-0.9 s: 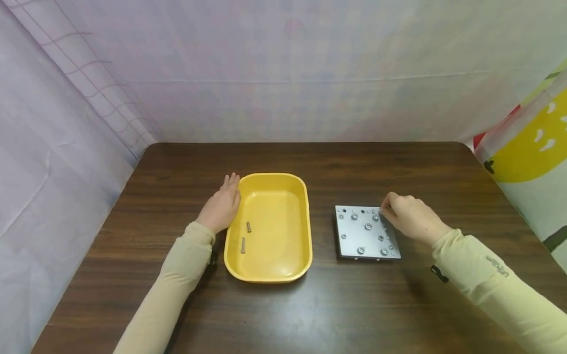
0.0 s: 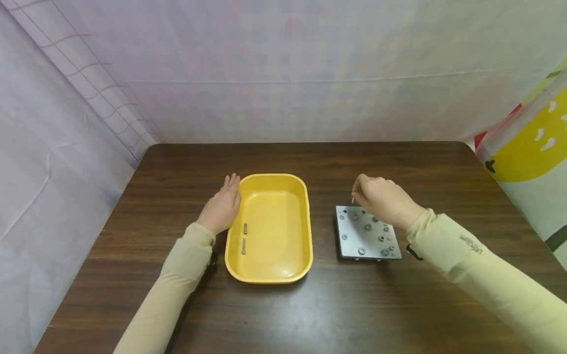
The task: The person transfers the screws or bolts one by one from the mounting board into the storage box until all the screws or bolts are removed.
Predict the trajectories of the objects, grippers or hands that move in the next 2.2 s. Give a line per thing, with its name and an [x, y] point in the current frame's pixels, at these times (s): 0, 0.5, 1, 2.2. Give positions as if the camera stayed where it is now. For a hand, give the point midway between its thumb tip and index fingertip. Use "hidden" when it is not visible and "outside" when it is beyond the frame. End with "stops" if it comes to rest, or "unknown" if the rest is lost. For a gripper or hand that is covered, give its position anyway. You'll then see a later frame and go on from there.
long thin silver bolt: [353, 200] [330, 199] [310, 200] hidden
right hand: [362, 192] [339, 192] [318, 192] [268, 201]

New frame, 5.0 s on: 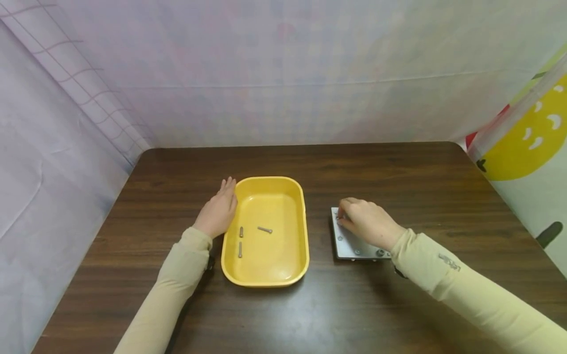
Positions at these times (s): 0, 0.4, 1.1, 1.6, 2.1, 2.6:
short silver bolt: [338, 217] [337, 217] [337, 216] [327, 209] [306, 207] [283, 208]
right hand: [347, 218] [344, 217] [345, 211] [337, 204] [315, 201] [292, 205]

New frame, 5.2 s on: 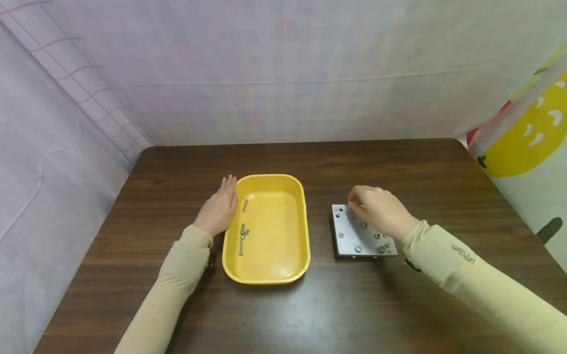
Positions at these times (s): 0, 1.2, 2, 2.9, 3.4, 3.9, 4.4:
thick silver bolt: [364, 225] [363, 225] [364, 225] [355, 212] [322, 211] [309, 212] [291, 214]
right hand: [356, 202] [369, 221] [370, 219] [361, 203] [332, 201] [316, 204] [299, 206]

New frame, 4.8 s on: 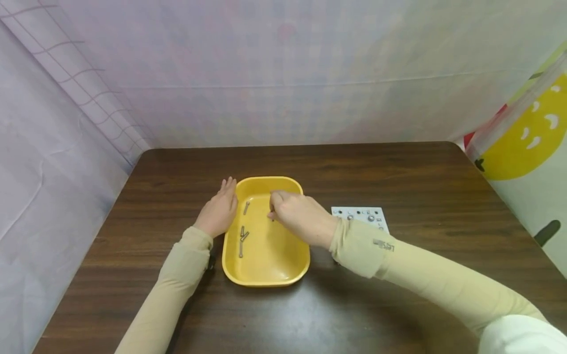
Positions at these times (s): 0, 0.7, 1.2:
thick silver bolt: [272, 218] [256, 221] [265, 229]
right hand: [280, 212] [261, 213] [265, 211]

